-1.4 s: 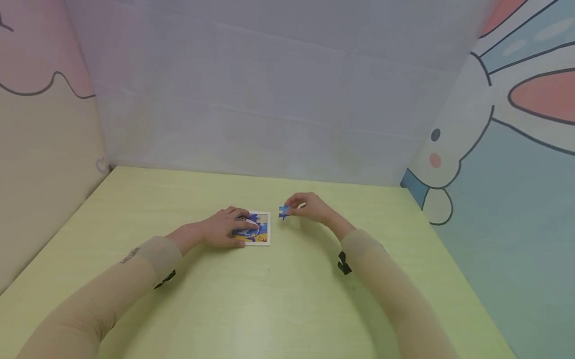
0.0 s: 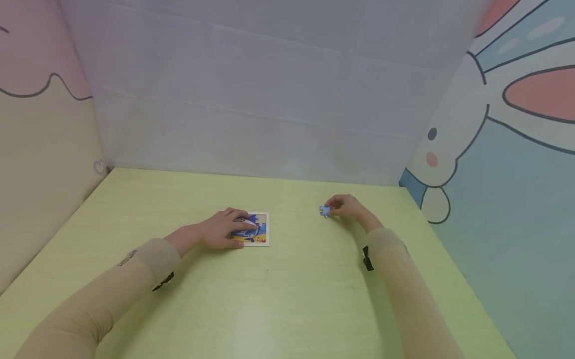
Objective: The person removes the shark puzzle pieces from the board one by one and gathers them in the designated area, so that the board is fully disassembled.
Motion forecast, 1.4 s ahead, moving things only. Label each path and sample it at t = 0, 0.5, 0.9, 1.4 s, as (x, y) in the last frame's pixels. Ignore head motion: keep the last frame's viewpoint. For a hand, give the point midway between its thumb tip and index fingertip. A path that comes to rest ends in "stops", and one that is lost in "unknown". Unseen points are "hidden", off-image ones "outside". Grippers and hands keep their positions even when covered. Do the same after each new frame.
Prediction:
left hand: (249, 236) (249, 236) (246, 237) (237, 233)
right hand: (326, 210) (321, 212) (311, 207) (281, 210)

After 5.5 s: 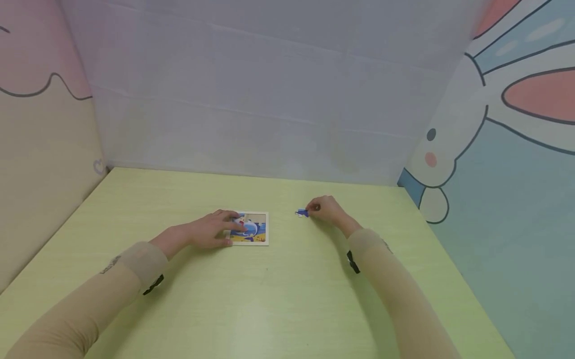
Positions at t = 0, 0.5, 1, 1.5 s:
left hand: (238, 236) (237, 235) (230, 221) (232, 221)
right hand: (306, 211) (300, 209) (278, 210) (251, 215)

